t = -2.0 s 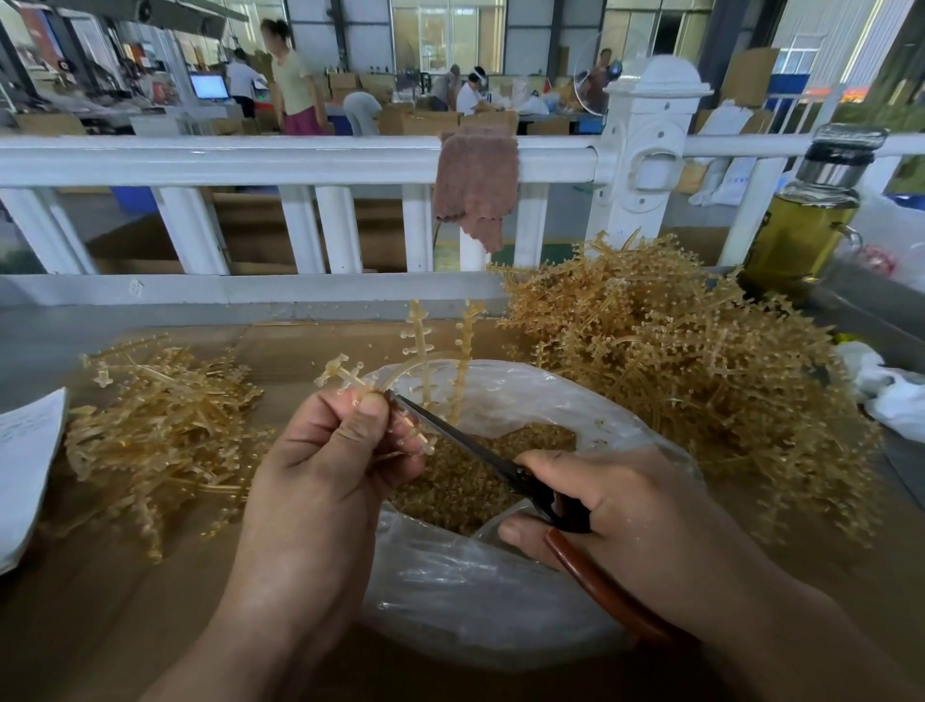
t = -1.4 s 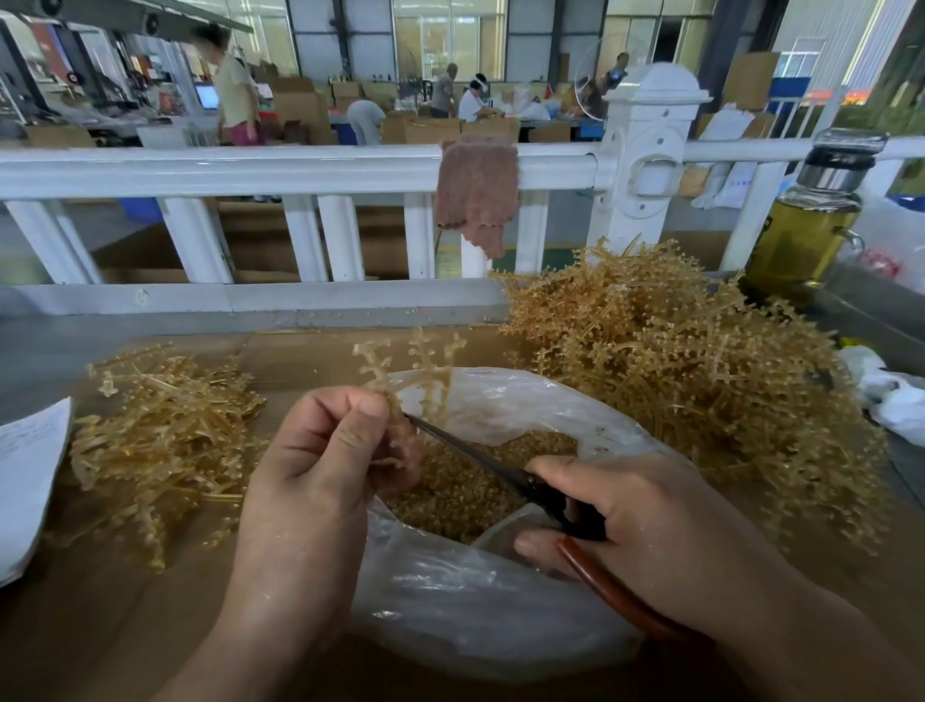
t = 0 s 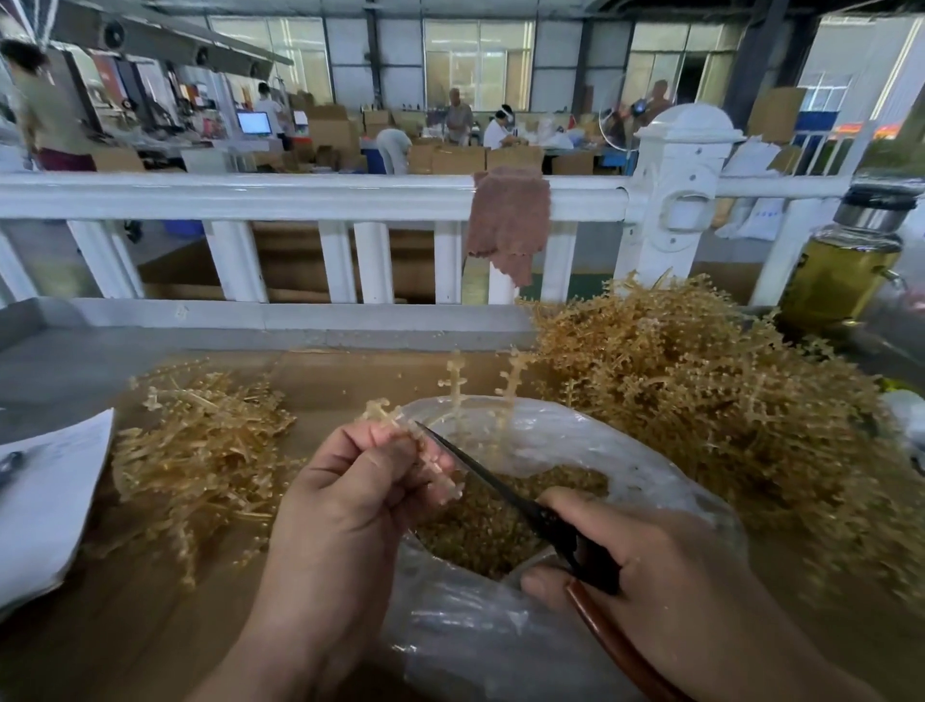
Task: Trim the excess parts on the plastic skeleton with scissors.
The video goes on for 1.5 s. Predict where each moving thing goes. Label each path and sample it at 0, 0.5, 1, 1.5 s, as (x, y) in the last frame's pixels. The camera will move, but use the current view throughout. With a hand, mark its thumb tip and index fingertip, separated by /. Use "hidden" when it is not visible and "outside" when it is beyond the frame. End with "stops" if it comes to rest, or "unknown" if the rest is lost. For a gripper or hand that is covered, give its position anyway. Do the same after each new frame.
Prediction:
left hand: (415, 445)/(408, 454) (428, 449)/(414, 460) (450, 470)/(425, 471) (452, 444)/(438, 457)
right hand: (524, 593)/(527, 486) (528, 591)/(533, 463) (521, 590)/(508, 473) (523, 579)/(508, 470)

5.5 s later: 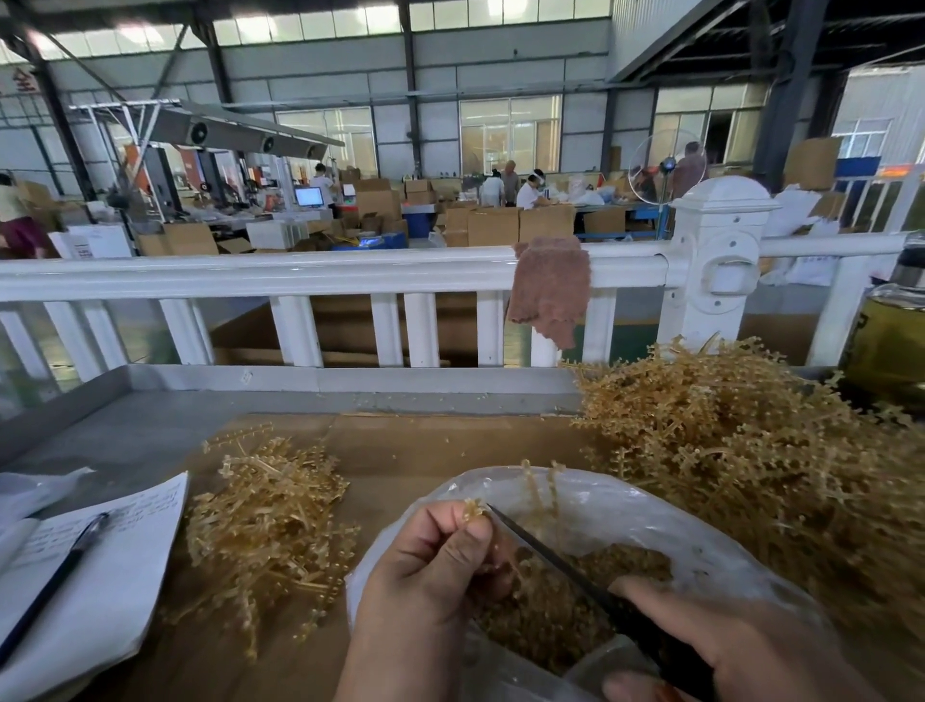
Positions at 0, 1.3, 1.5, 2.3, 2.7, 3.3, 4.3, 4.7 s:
amber branched plastic skeleton: (513, 538) (523, 558) (528, 562) (521, 578) (522, 582) (523, 578) (521, 588) (529, 604)
left hand: (486, 528)/(490, 543) (487, 520)/(492, 538) (488, 523)/(495, 549) (472, 521)/(482, 535) (470, 516)/(480, 540) (467, 512)/(479, 534) (469, 518)/(481, 534) (483, 526)/(505, 546)
right hand: (591, 661)/(587, 656) (604, 698)/(605, 561) (604, 691)/(599, 543) (605, 686)/(583, 574) (604, 698)/(577, 585) (600, 685)/(584, 587) (598, 697)/(575, 576) (597, 689)/(586, 598)

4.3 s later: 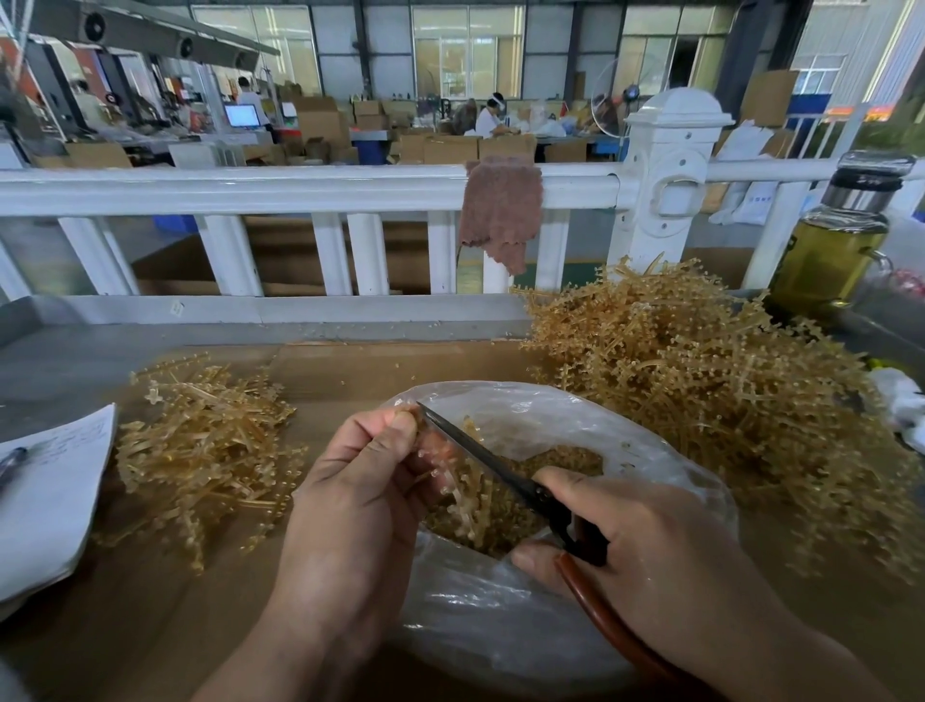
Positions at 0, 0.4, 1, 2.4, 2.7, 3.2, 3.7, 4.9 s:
red-handled scissors: (552, 511) (560, 508) (563, 504) (623, 447) (616, 452) (645, 439) (663, 436) (609, 454)
amber branched plastic skeleton: (460, 481) (466, 493) (478, 499) (482, 506) (501, 576) (582, 558) (554, 497) (478, 488)
left hand: (409, 421)/(420, 432) (422, 426)/(443, 442) (430, 427)/(449, 453) (453, 439)/(459, 441) (534, 516)/(535, 505) (515, 510)/(546, 473) (599, 560)/(573, 490) (533, 498)/(523, 502)
right hand: (525, 563)/(513, 470) (526, 558)/(522, 488) (535, 549)/(529, 477) (597, 477)/(571, 401) (569, 495)/(556, 421) (573, 486)/(588, 411) (588, 447)/(602, 411) (545, 499)/(554, 417)

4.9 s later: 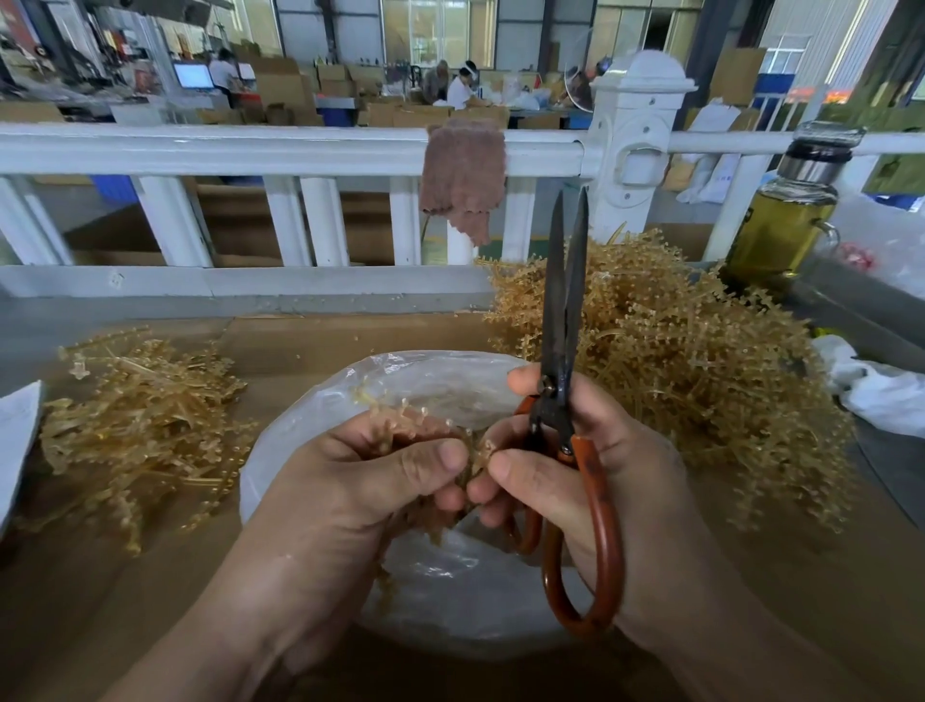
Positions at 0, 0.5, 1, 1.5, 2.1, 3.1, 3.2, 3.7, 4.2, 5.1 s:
red-handled scissors: (554, 418) (539, 447) (509, 468) (513, 471) (519, 477) (519, 481) (517, 480) (515, 480) (521, 481) (527, 481)
amber branched plastic skeleton: (419, 456) (357, 433) (315, 412) (305, 404) (291, 402) stops
left hand: (473, 463)/(466, 469) (442, 437)/(422, 417) (375, 398)/(362, 377) (370, 401)/(376, 395) (363, 404)/(355, 382) (374, 421)/(366, 404) (374, 419)/(367, 405) (365, 415)/(372, 413) (372, 428)/(372, 415) (371, 393)/(380, 409)
right hand: (490, 465)/(499, 382) (485, 490)/(482, 410) (466, 540)/(462, 436) (472, 538)/(470, 453) (481, 539)/(490, 473) (488, 529)/(497, 461) (485, 528)/(493, 467) (483, 529)/(489, 451) (487, 528)/(498, 483) (495, 520)/(515, 485)

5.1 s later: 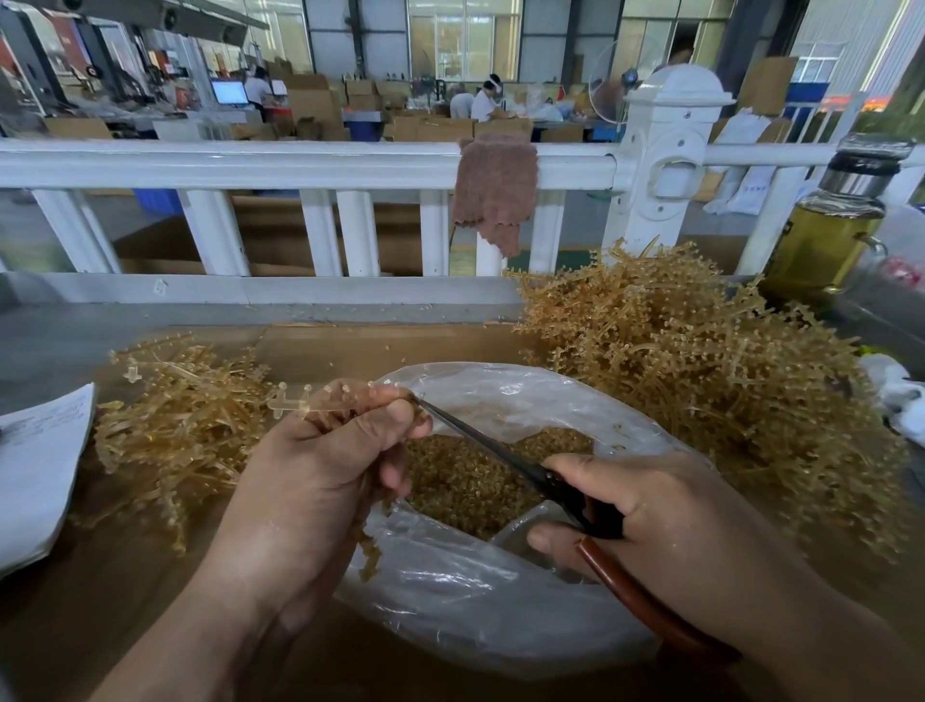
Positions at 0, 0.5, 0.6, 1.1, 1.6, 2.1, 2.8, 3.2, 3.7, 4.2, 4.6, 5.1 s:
amber branched plastic skeleton: (343, 412) (357, 415) (359, 415) (361, 421) (369, 435) (381, 435) (384, 428) (390, 430) (388, 422) (386, 423) (386, 425) (390, 436)
left hand: (416, 406)/(422, 421) (424, 417)/(434, 433) (432, 425)/(430, 443) (421, 453)/(416, 466) (434, 476)/(426, 486) (441, 471)/(436, 477) (436, 462)/(430, 481) (443, 464)/(438, 478) (446, 445)/(439, 473) (442, 450)/(432, 473) (443, 459)/(431, 473) (435, 434)/(435, 460)
right hand: (538, 537)/(553, 501) (537, 535)/(549, 472) (537, 536)/(549, 487) (553, 556)/(533, 472) (548, 572)/(524, 479) (543, 568)/(535, 496) (535, 562)/(525, 496) (532, 565)/(530, 505) (527, 551)/(532, 504) (530, 548)/(537, 507) (533, 546)/(543, 498) (527, 545)/(543, 512)

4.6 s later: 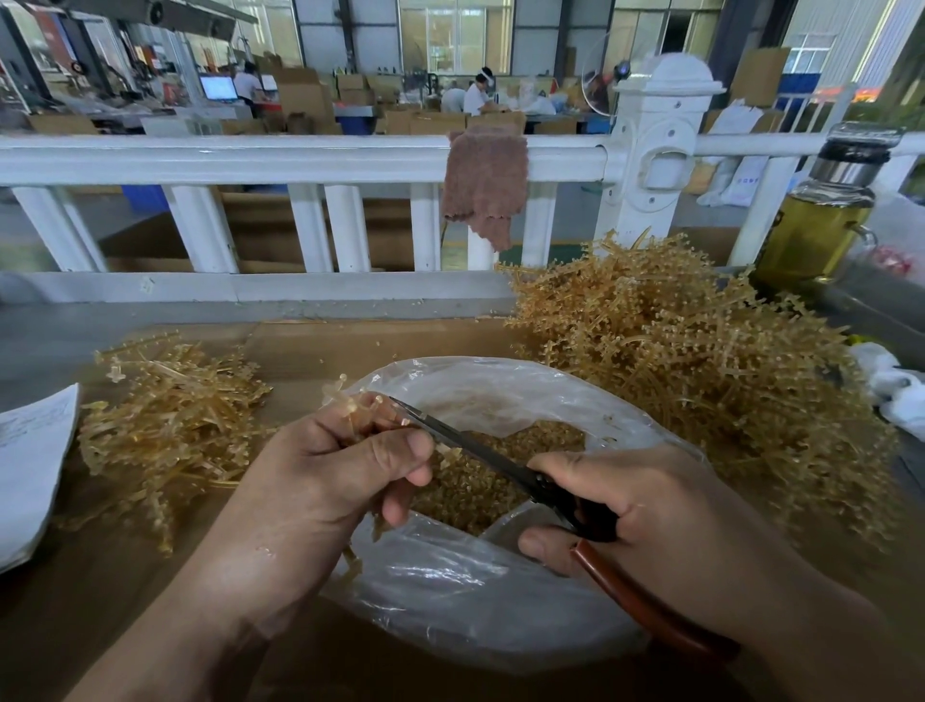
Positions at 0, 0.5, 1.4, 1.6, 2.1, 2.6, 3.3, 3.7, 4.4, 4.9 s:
red-handled scissors: (556, 496) (551, 498) (549, 481) (547, 486) (548, 486) (548, 485) (541, 485) stops
amber branched plastic skeleton: (373, 420) (378, 430) (429, 440) (432, 439) (439, 443) (447, 443) (439, 440) (439, 439) (439, 440) (449, 444)
left hand: (431, 452)/(421, 467) (423, 428)/(425, 454) (438, 425)/(425, 427) (443, 423)/(430, 416) (449, 429)/(431, 426) (460, 438)/(438, 433) (435, 425)/(432, 428) (437, 425)/(434, 428) (420, 388)/(425, 423) (424, 406)/(432, 433)
right hand: (523, 539)/(535, 491) (518, 538)/(535, 504) (513, 540)/(497, 457) (517, 548)/(508, 456) (516, 543)/(508, 465) (516, 537)/(507, 467) (508, 528)/(506, 467) (510, 524)/(511, 476) (509, 526)/(517, 481) (505, 526)/(511, 454)

